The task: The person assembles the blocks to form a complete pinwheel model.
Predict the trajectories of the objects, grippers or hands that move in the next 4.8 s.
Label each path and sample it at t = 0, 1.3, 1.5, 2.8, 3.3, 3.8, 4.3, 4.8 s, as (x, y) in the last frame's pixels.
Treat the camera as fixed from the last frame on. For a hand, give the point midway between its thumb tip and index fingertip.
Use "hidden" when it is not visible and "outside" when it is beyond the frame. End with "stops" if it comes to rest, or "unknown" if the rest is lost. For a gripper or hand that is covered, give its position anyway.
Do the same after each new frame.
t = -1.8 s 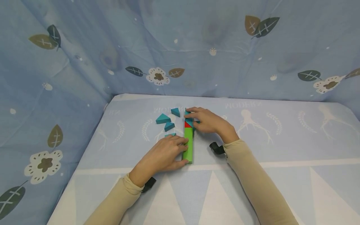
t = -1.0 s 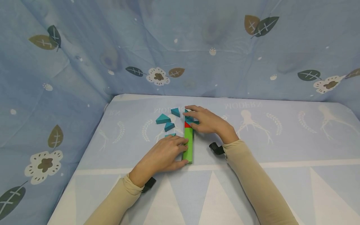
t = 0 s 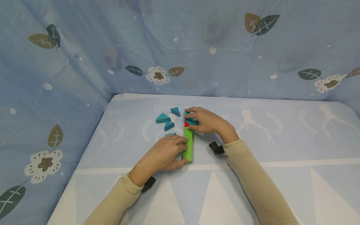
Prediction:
right hand: (184, 123) (184, 124) (184, 124) (185, 124) (186, 123) (188, 140) (186, 142) (185, 144)

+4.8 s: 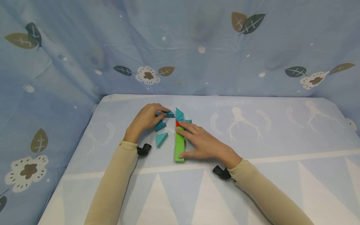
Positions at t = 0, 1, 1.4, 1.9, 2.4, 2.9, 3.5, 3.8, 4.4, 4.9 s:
left hand: (166, 113) (167, 114) (167, 114) (169, 115) (170, 116) (170, 117) (171, 117) (171, 118) (171, 118) (155, 109)

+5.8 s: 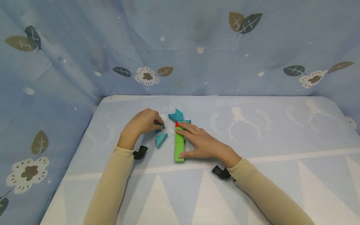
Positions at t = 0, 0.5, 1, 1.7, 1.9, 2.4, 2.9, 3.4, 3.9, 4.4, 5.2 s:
large teal triangular block: (154, 119) (154, 119) (154, 119) (161, 120) (161, 120) (166, 120) stops
small blue triangular block: (161, 127) (149, 135) stops
left hand: (161, 128) (151, 136) (145, 121) (155, 121) (154, 121) (158, 121) (161, 121) (162, 121) (162, 120) (160, 119) (159, 144)

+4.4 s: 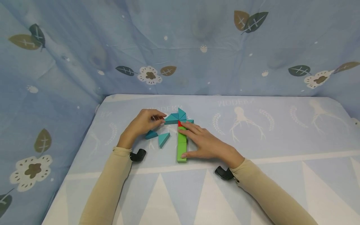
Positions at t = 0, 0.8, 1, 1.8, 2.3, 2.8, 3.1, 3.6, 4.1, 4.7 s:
small blue triangular block: (151, 135) (152, 137) (151, 134) (155, 133) (159, 132) (164, 130) (164, 130) (167, 130) (169, 129) (172, 126)
left hand: (163, 119) (161, 144) (158, 139) (150, 133) (155, 132) (159, 132) (159, 133) (162, 131) (164, 135) (167, 134)

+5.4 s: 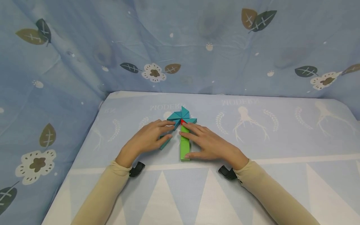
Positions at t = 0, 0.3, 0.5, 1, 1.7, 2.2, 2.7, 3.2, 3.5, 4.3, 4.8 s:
large teal triangular block: (165, 144) (165, 144) (165, 144) (165, 144) (165, 144) (165, 144) (165, 144) (164, 141) (167, 138) (170, 136) (173, 136)
left hand: (172, 133) (173, 132) (172, 132) (172, 132) (173, 131) (168, 130) (159, 139) (163, 144) (166, 141) (169, 139) (168, 139)

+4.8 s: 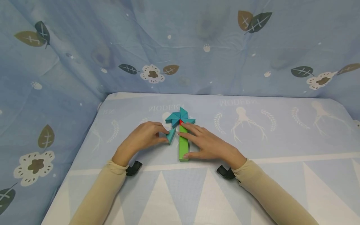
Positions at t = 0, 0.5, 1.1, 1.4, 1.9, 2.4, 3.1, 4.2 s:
large teal triangular block: (171, 136) (173, 135) (173, 134) (175, 133) (176, 132) (177, 131) (177, 128) (178, 128)
left hand: (167, 139) (170, 139) (167, 142) (169, 142) (171, 142) (173, 141) (174, 139) (175, 138)

